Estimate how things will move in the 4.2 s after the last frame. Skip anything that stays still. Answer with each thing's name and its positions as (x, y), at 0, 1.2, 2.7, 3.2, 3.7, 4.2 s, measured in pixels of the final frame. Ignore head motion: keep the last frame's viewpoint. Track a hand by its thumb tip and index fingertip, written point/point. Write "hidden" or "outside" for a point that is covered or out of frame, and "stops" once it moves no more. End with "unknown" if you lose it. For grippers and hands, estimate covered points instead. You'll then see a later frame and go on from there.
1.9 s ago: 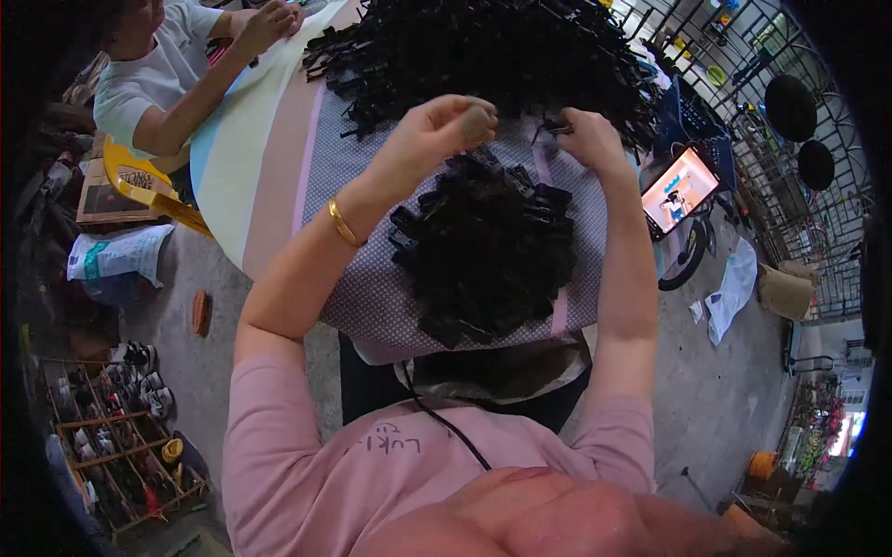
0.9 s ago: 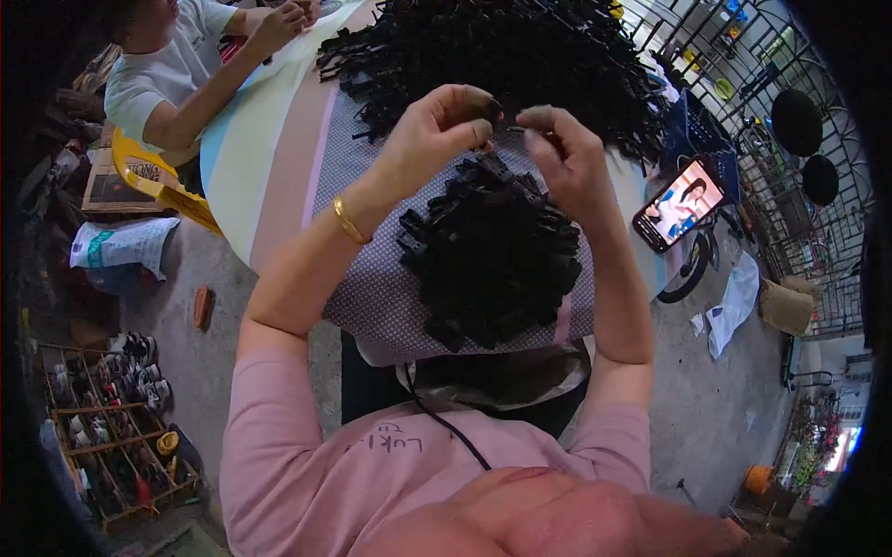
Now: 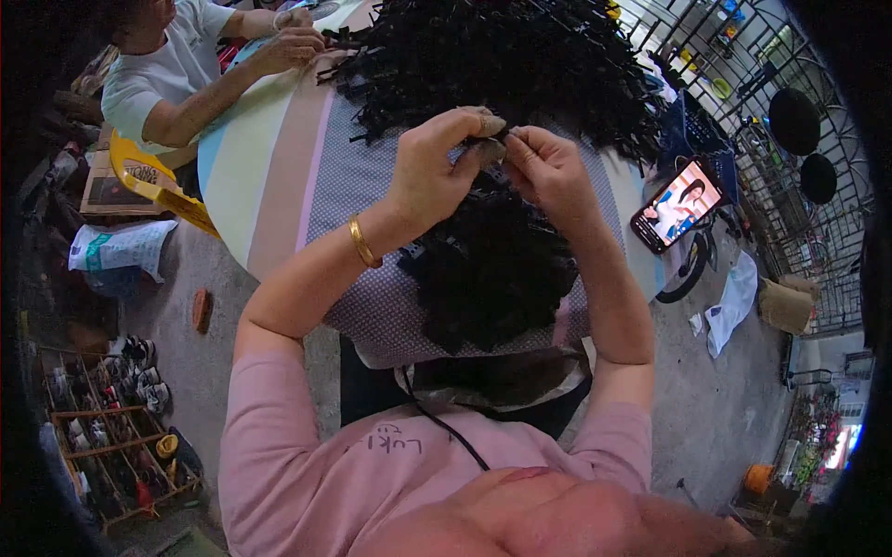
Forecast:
small metal trimming blade: (505, 136) (499, 128) (536, 106) (546, 114) (525, 125) (518, 128)
left hand: (489, 145)/(491, 122) (497, 156)/(500, 116) (463, 116)/(469, 104) (482, 100)/(491, 94) (485, 118)/(496, 103) (502, 148)/(502, 109)
right hand: (505, 143)/(497, 153) (509, 139)/(497, 142) (548, 113)/(545, 103) (538, 118)/(546, 109) (523, 134)/(519, 120) (504, 137)/(507, 138)

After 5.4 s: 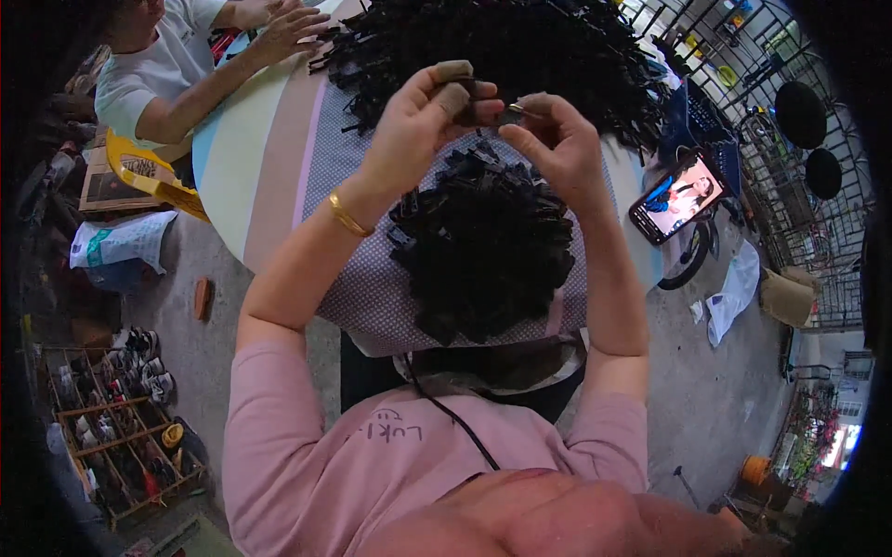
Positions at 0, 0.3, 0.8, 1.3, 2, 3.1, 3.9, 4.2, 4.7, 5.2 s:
small metal trimming blade: (521, 110) (518, 124) (503, 119) (494, 122) hidden (499, 107) (511, 112) stops
small black plastic part: (467, 100) (493, 123) (485, 122) (473, 122) hidden hidden hidden hidden hidden hidden
small black plastic part: hidden hidden hidden hidden hidden (479, 108) (472, 123) (486, 124) (520, 143) (488, 124)
left hand: (458, 89)/(470, 74) (473, 108)/(496, 93) (501, 147)/(502, 107) (492, 140)/(493, 114) (512, 221)/(523, 192) (491, 125)/(488, 94) (487, 132)/(486, 110) (498, 150)/(497, 102) (500, 148)/(513, 135) (484, 119)/(490, 111)
right hand: (510, 124)/(511, 112) (511, 138)/(517, 109) (511, 126)/(505, 123) (497, 131)/(484, 134) (615, 125)/(616, 125) (517, 112)/(500, 110) (500, 124)/(485, 120) (507, 126)/(508, 111) (533, 134)/(529, 110) (521, 123)/(515, 120)

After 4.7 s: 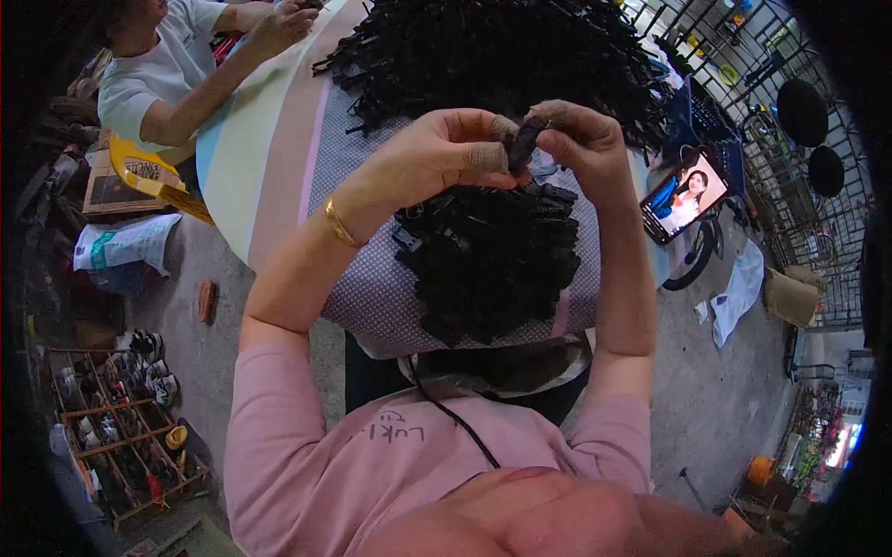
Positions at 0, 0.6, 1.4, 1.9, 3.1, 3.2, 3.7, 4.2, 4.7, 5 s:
small metal trimming blade: (520, 115) (521, 114) (507, 125) (552, 91) (503, 119) (502, 119) (511, 123) (520, 127) (529, 132) (509, 125)
small black plastic part: (524, 143) (491, 124) (488, 129) hidden hidden hidden hidden hidden hidden hidden
small black plastic part: hidden hidden hidden hidden (488, 114) (484, 115) (474, 126) (493, 137) (509, 144) (491, 117)
left hand: (503, 148)/(517, 135) (487, 120)/(493, 111) (488, 137)/(491, 115) (488, 138)/(504, 118) (496, 137)/(502, 98) (500, 140)/(500, 99) (491, 138)/(496, 112) (504, 173)/(513, 99) (505, 151)/(504, 143) (500, 131)/(496, 110)
right hand: (537, 134)/(532, 110) (525, 123)/(519, 120) (507, 133)/(501, 140) (557, 102)/(552, 88) (517, 122)/(502, 113) (513, 126)/(500, 120) (507, 133)/(493, 131) (511, 137)/(514, 120) (519, 142)/(511, 120) (522, 126)/(512, 122)

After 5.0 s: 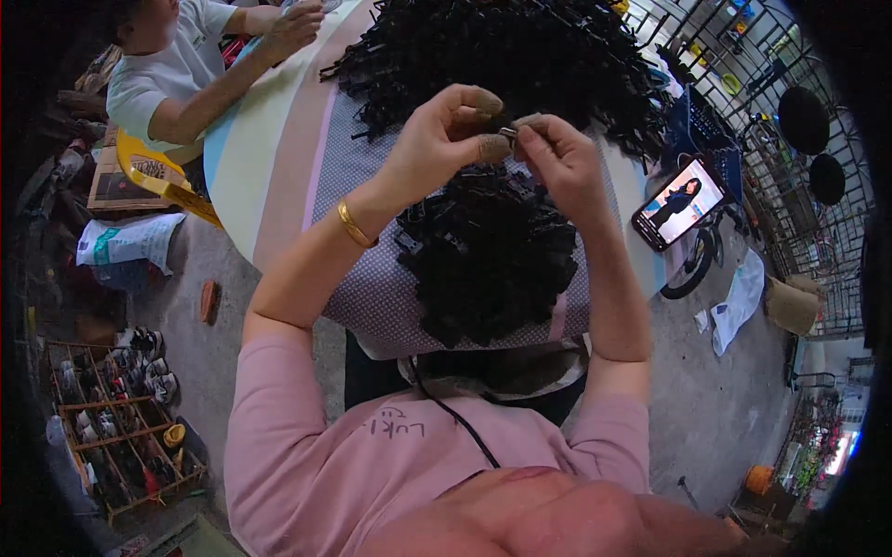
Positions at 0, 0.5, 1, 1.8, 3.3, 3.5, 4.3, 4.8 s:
small metal trimming blade: (507, 132) hidden hidden (505, 130) (518, 115) (519, 116) (524, 118) (561, 120)
small black plastic part: (491, 124) (486, 142) hidden hidden hidden hidden hidden hidden
small black plastic part: hidden hidden hidden (485, 126) (484, 124) (496, 145) (498, 122) (490, 127)
left hand: (499, 138)/(495, 118) (495, 150)/(498, 127) (511, 228)/(525, 200) (502, 153)/(494, 86) (502, 144)/(499, 100) (508, 154)/(515, 93) (495, 135)/(491, 135) (497, 144)/(500, 116)
right hand: (520, 133)/(510, 129) (512, 137)/(503, 141) (615, 136)/(623, 134) (496, 139)/(493, 126) (506, 132)/(502, 120) (508, 139)/(509, 120) (531, 125)/(523, 121) (509, 138)/(503, 147)

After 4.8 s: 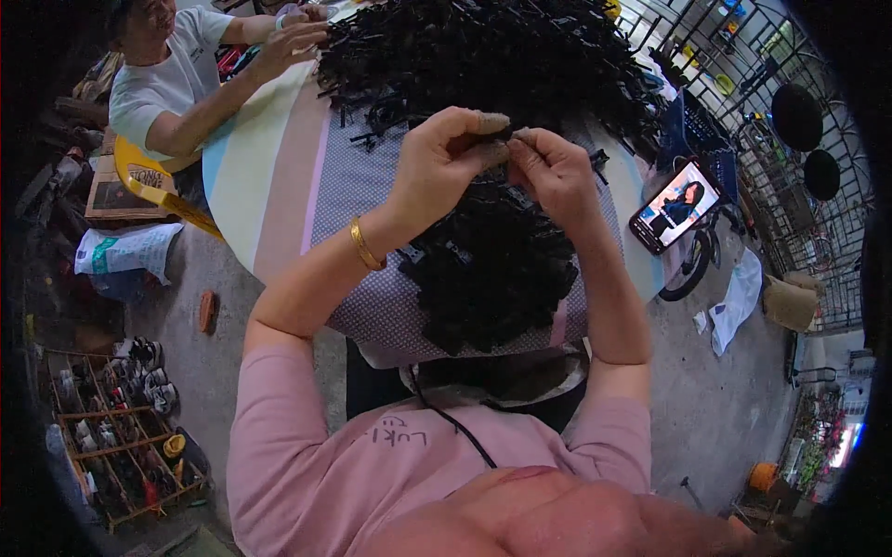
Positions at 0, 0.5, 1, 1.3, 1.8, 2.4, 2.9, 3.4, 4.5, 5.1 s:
small metal trimming blade: (559, 127) (583, 128) (541, 125) (503, 124) (499, 137) (504, 132) hidden hidden hidden (526, 138)
small black plastic part: (491, 135) (505, 164) hidden hidden hidden hidden hidden hidden hidden hidden
small black plastic part: (598, 163) (552, 146) (502, 131) (481, 120) (485, 130) (485, 131) (528, 144) (513, 163) (487, 140) hidden
left hand: (498, 152)/(501, 124) (509, 170)/(514, 129) (499, 153)/(492, 103) (492, 141)/(490, 103) (498, 151)/(495, 116) (491, 145)/(491, 113) (500, 166)/(505, 102) (501, 180)/(511, 157) (492, 152)/(499, 125) (466, 116)/(470, 108)
right hand: (510, 146)/(503, 154) (577, 137)/(580, 127) (517, 148)/(509, 137) (507, 145)/(500, 124) (511, 143)/(498, 134) (512, 137)/(503, 136) (545, 137)/(540, 130) (526, 150)/(516, 144) (514, 144)/(509, 148) (523, 147)/(523, 134)

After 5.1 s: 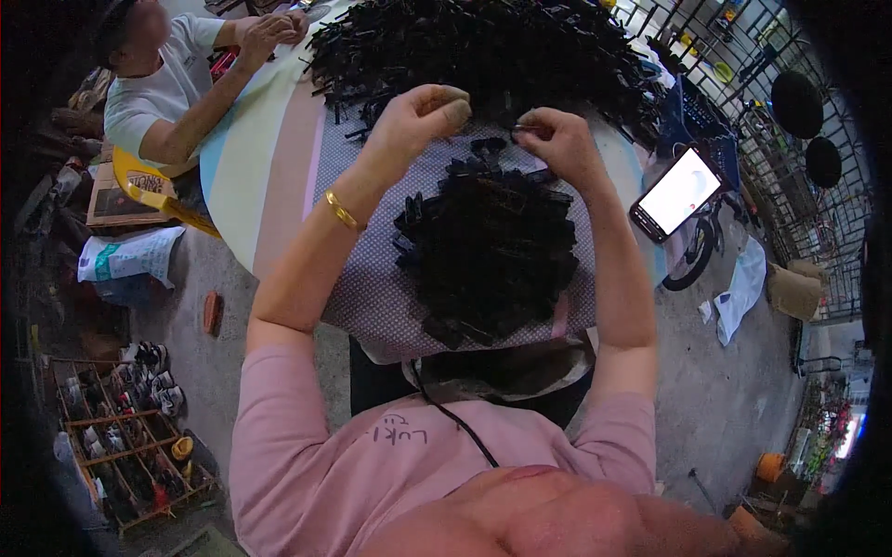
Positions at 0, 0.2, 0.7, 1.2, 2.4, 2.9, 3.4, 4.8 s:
small metal trimming blade: (523, 128) (522, 123) (521, 105) (496, 119) hidden hidden (534, 117) hidden
small black plastic part: (516, 136) (496, 131) (465, 104) (481, 121) (512, 160) (491, 127) (492, 136) hidden
left hand: (460, 108)/(464, 100) (471, 114)/(485, 115) (474, 119)/(476, 90) (487, 141)/(489, 108) (502, 168)/(507, 156) (493, 144)/(497, 118) (497, 149)/(498, 116) (468, 144)/(502, 125)
right hand: (519, 138)/(520, 125) (510, 140)/(511, 125) (525, 116)/(520, 105) (499, 132)/(488, 125) (518, 159)/(511, 137) (509, 135)/(504, 138) (535, 122)/(528, 115) (505, 146)/(495, 126)

